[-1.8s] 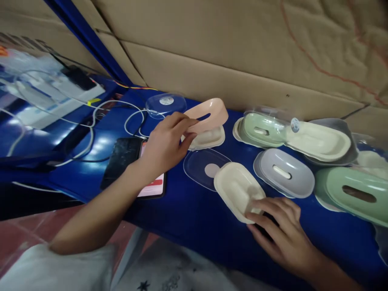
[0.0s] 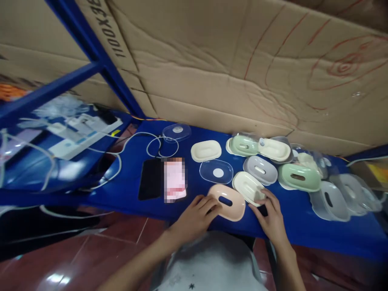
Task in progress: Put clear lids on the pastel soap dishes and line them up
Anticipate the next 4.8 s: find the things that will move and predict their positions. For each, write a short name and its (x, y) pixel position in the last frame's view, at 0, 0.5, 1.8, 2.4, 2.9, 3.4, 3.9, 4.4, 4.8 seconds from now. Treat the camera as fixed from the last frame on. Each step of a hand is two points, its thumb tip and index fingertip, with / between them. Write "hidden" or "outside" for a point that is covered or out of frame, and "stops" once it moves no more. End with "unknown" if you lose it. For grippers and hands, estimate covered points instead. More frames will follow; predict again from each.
peach soap dish: (226, 201) (227, 196) (238, 182) (238, 181) (236, 183) (233, 177) (232, 176) (234, 177) (235, 178)
clear lid with sticker: (216, 171) (216, 171) (225, 167) (239, 180) (237, 182) (233, 174) stops
cream soap dish base: (206, 150) (206, 150) (206, 150) (206, 150) (206, 150) (207, 145) (208, 152) (209, 153) (220, 151)
left hand: (209, 214)/(222, 209) (221, 210)/(223, 202) (219, 179)/(222, 175) (233, 195)/(234, 175) (228, 195)/(228, 179) (203, 160)/(204, 153) (198, 162)/(203, 160) (198, 160)/(204, 159) (210, 159)/(213, 158)
right hand: (252, 205)/(256, 204) (256, 214)/(256, 206) (247, 200)/(259, 185) (242, 197)/(245, 179) (242, 197)/(236, 184) (239, 188)/(233, 177) (237, 185)/(231, 173) unknown

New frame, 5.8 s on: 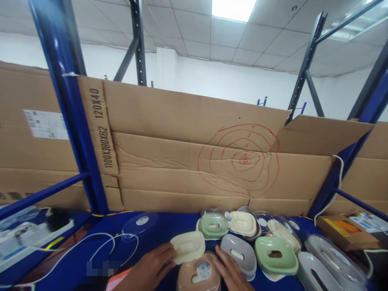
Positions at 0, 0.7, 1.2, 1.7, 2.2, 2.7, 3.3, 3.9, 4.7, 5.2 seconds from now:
peach soap dish: (199, 276) outside (181, 247) stops
clear lid with sticker: (201, 272) hidden hidden hidden hidden (182, 245) stops
cream soap dish base: (187, 247) (199, 265) (198, 262) (198, 261) (198, 261) (217, 241) outside outside outside outside
clear lid with sticker: (140, 224) (140, 224) (140, 224) (140, 224) (150, 225) (153, 227) (164, 228) (159, 233) stops
small green soap dish: (214, 225) (214, 225) (214, 225) (214, 225) (214, 225) (214, 225) (214, 225) (214, 225) (217, 274) (208, 286)
left hand: (173, 262)/(180, 259) outside/(192, 274) (179, 287)/(192, 274) (161, 242)/(164, 225) (159, 245)/(163, 228) (151, 249)/(159, 232) (157, 238)/(159, 230) outside outside outside/(201, 283)
right hand: outside/(213, 259) outside/(209, 263) outside/(213, 259) outside/(214, 260) outside/(211, 267) (231, 270)/(229, 256) outside (223, 265)/(215, 250) outside/(218, 287) outside

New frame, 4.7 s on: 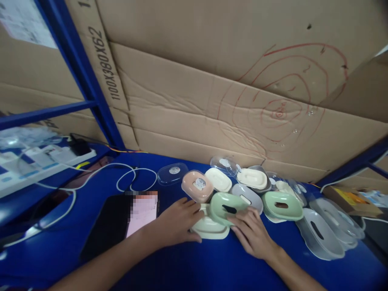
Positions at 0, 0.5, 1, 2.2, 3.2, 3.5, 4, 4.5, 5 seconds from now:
clear lid with sticker: (173, 173) (173, 173) (173, 173) (186, 168) (212, 208) (206, 202) (179, 186) stops
small green soap dish: (229, 209) (221, 213) (213, 216) (211, 220) (212, 211) (206, 206) (178, 189) stops
cream soap dish base: (218, 179) (218, 179) (218, 179) (218, 179) (218, 179) (218, 179) (212, 202) (211, 212) (211, 213)
left hand: (200, 241)/(198, 220) (196, 237)/(213, 212) (199, 237)/(200, 219) (185, 183)/(180, 171) (205, 232)/(212, 201) (192, 219)/(203, 195) (182, 204)/(197, 187) (197, 228)/(208, 227) (199, 225)/(204, 226)
right hand: (237, 225)/(229, 217) (228, 234)/(221, 224) (223, 236)/(214, 224) (223, 235)/(217, 213) (227, 223)/(223, 204) (226, 219)/(220, 201) (224, 216)/(212, 209) (259, 189)/(257, 182) (263, 183)/(261, 182)

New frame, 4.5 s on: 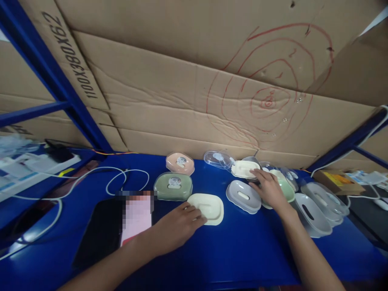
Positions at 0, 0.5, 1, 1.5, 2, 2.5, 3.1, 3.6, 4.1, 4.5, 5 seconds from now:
cream soap dish base: (206, 209) (206, 209) (207, 208) (208, 221) (208, 221) hidden hidden hidden hidden hidden hidden
grey soap dish: hidden (250, 173) (244, 184) (215, 201) (207, 206) (204, 211) (206, 212) (207, 211) (204, 211) (203, 211) (189, 184)
cream soap dish base: (245, 169) (245, 164) (237, 183) stops
clear lid with sticker: hidden hidden hidden (216, 178) hidden hidden (220, 185) (206, 195) (203, 207) (202, 206) (188, 180)
left hand: (193, 224)/(204, 223) (195, 222)/(200, 223) (196, 220)/(203, 214) (198, 213)/(203, 198) (200, 222)/(202, 213) (196, 229)/(197, 219) (197, 230)/(198, 223) (199, 212)/(205, 197) (196, 225)/(200, 210) (195, 229)/(201, 211) (184, 198)/(183, 181)
right hand: (253, 181)/(251, 175) (256, 175)/(254, 175) (260, 172)/(257, 174) (235, 190)/(230, 187) (217, 223)/(210, 205) (212, 228)/(203, 215) (222, 196)/(219, 191) (228, 195)/(223, 201) (216, 222)/(207, 202) (215, 220)/(205, 205) (233, 195)/(232, 183)

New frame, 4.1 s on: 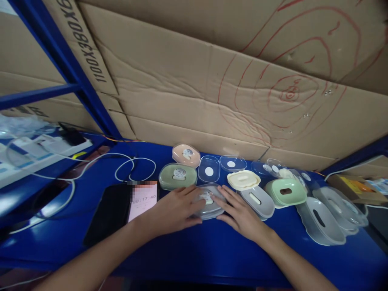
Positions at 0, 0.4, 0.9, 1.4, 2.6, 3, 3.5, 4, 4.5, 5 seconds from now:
grey soap dish: (209, 205) (207, 204) (195, 176) (153, 156) (151, 159) stops
cream soap dish base: (244, 179) (244, 179) (241, 180) (235, 197) (220, 218) (204, 204) (211, 212) (211, 212) (213, 213) (207, 207)
clear lid with sticker: (208, 200) (207, 200) (194, 172) (153, 153) (150, 156) stops
grey soap dish: (258, 201) (258, 201) (258, 201) (258, 201) (258, 201) (258, 201) (258, 201) (239, 172) (216, 196) (224, 191)
cream soap dish base: hidden hidden hidden hidden (239, 199) (235, 193) (217, 197) (214, 199) hidden hidden
left hand: (199, 217)/(205, 203) (198, 221)/(205, 204) (189, 190)/(189, 173) (155, 164)/(149, 153) (202, 232)/(214, 232) (202, 220)/(201, 218) (206, 212)/(215, 205) (206, 219)/(206, 215) (205, 216)/(216, 205) (205, 211)/(208, 202)
right hand: (220, 216)/(212, 196) (219, 215)/(210, 199) (239, 191)/(238, 179) (242, 191)/(240, 178) (246, 188)/(240, 184) (238, 206)/(228, 198) (229, 215)/(218, 207) (242, 186)/(237, 178) (229, 209)/(215, 203) (230, 206)/(223, 196)

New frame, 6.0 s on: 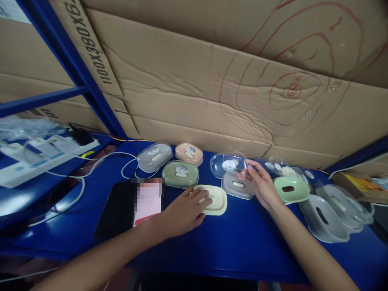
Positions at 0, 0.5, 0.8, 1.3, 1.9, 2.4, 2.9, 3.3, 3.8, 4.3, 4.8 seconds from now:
cream soap dish base: (210, 200) (213, 198) (213, 195) (216, 188) (215, 175) stops
grey soap dish: (238, 185) (238, 185) (238, 185) (238, 185) (240, 206) (221, 205) (219, 203) (217, 203) (217, 194) (185, 157) (184, 157)
clear lid with sticker: (229, 165) (231, 178) (232, 177) (235, 189) (242, 197) (233, 196) (220, 198) (218, 199) (217, 190) (186, 153) (185, 153)
left hand: (203, 213)/(210, 205) (205, 210)/(218, 202) (206, 210)/(211, 204) (204, 200)/(208, 197) (216, 228)/(228, 217) (210, 226)/(208, 220) (210, 220)/(215, 201) (206, 216)/(207, 204) (203, 209)/(209, 188) (183, 168)/(181, 151) (215, 220)/(222, 201)
right hand: (246, 167)/(240, 162) (243, 191)/(245, 175) (241, 191)/(241, 178) (252, 192)/(246, 190) (260, 191)/(255, 189) (251, 197)/(246, 192) (231, 218)/(224, 199) (228, 217)/(220, 200) (238, 198)/(233, 180) (240, 190)/(233, 179) (259, 168)/(262, 162)

